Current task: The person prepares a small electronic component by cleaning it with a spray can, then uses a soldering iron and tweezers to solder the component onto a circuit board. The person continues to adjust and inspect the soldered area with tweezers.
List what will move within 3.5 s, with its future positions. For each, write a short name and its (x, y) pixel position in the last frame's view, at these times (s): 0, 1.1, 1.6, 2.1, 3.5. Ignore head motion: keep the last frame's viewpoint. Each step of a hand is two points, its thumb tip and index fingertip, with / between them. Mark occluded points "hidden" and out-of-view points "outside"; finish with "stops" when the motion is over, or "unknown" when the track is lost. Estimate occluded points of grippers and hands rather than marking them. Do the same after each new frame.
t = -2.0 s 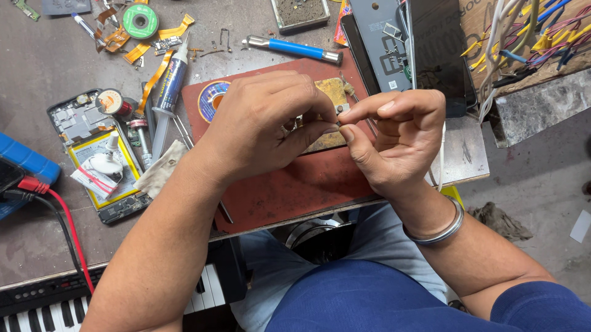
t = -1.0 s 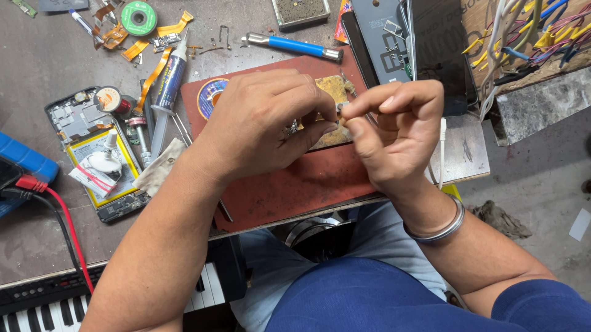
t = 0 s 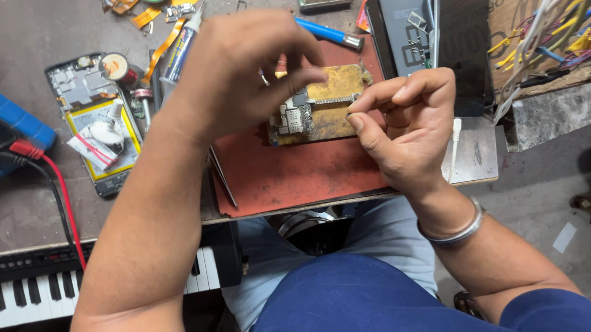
metal tweezers: (218, 168) (218, 168) (218, 168) (218, 168) (202, 183)
tiny electronic component: (349, 113) (315, 155) hidden hidden (276, 166)
right hand: (354, 117)/(402, 94) (323, 155)/(345, 141) (332, 145)/(349, 134) (359, 126)/(382, 116) (375, 134)/(367, 124)

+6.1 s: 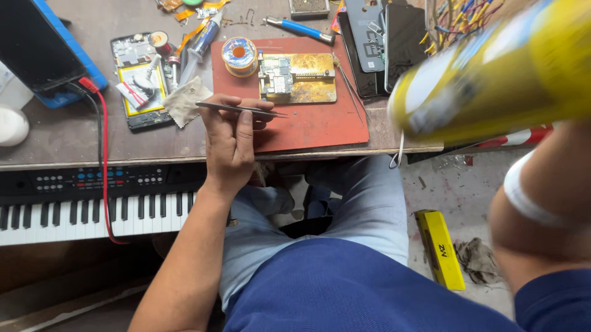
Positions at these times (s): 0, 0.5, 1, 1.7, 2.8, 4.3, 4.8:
yellow spray can with red straw: hidden (370, 167) (362, 173) (361, 177) (358, 177) (438, 153) (484, 104)
left hand: (247, 111)/(237, 102) (252, 110)/(240, 103) stops

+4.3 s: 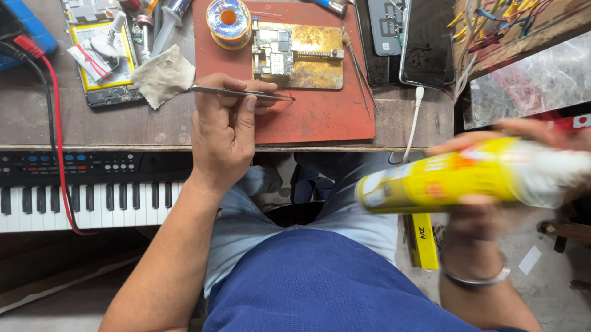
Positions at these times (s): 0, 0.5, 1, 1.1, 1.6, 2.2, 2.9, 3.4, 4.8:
yellow spray can with red straw: (466, 175) (514, 115) (550, 70) (556, 63) stops
blue-handled cleaning brush: (327, 4) (327, 4) (327, 4) (327, 4) outside outside (359, 107) (346, 114) (336, 115)

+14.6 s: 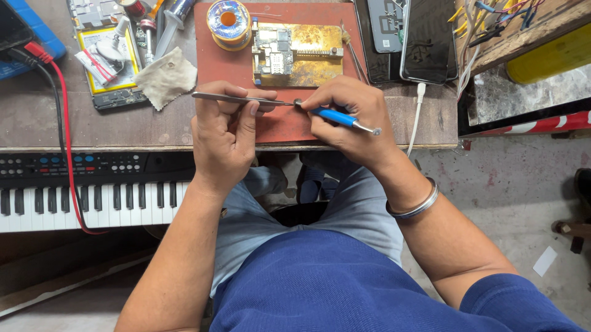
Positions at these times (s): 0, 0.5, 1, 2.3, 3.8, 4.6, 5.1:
metal tweezers: (243, 100) (244, 99) (242, 99) (239, 100) (249, 110) stops
blue-handled cleaning brush: (338, 117) (341, 112) (336, 117) (352, 99) (349, 104) (340, 110) (337, 112)
left hand: (253, 102)/(240, 90) (253, 102)/(240, 90) (252, 101)/(238, 90) (245, 100)/(230, 91) (257, 109)/(243, 104) stops
right hand: (314, 114)/(311, 103) (316, 112)/(310, 101) (315, 113)/(310, 102) (319, 93)/(322, 80) (317, 98)/(318, 86) (311, 105)/(313, 95) (310, 107)/(310, 97)

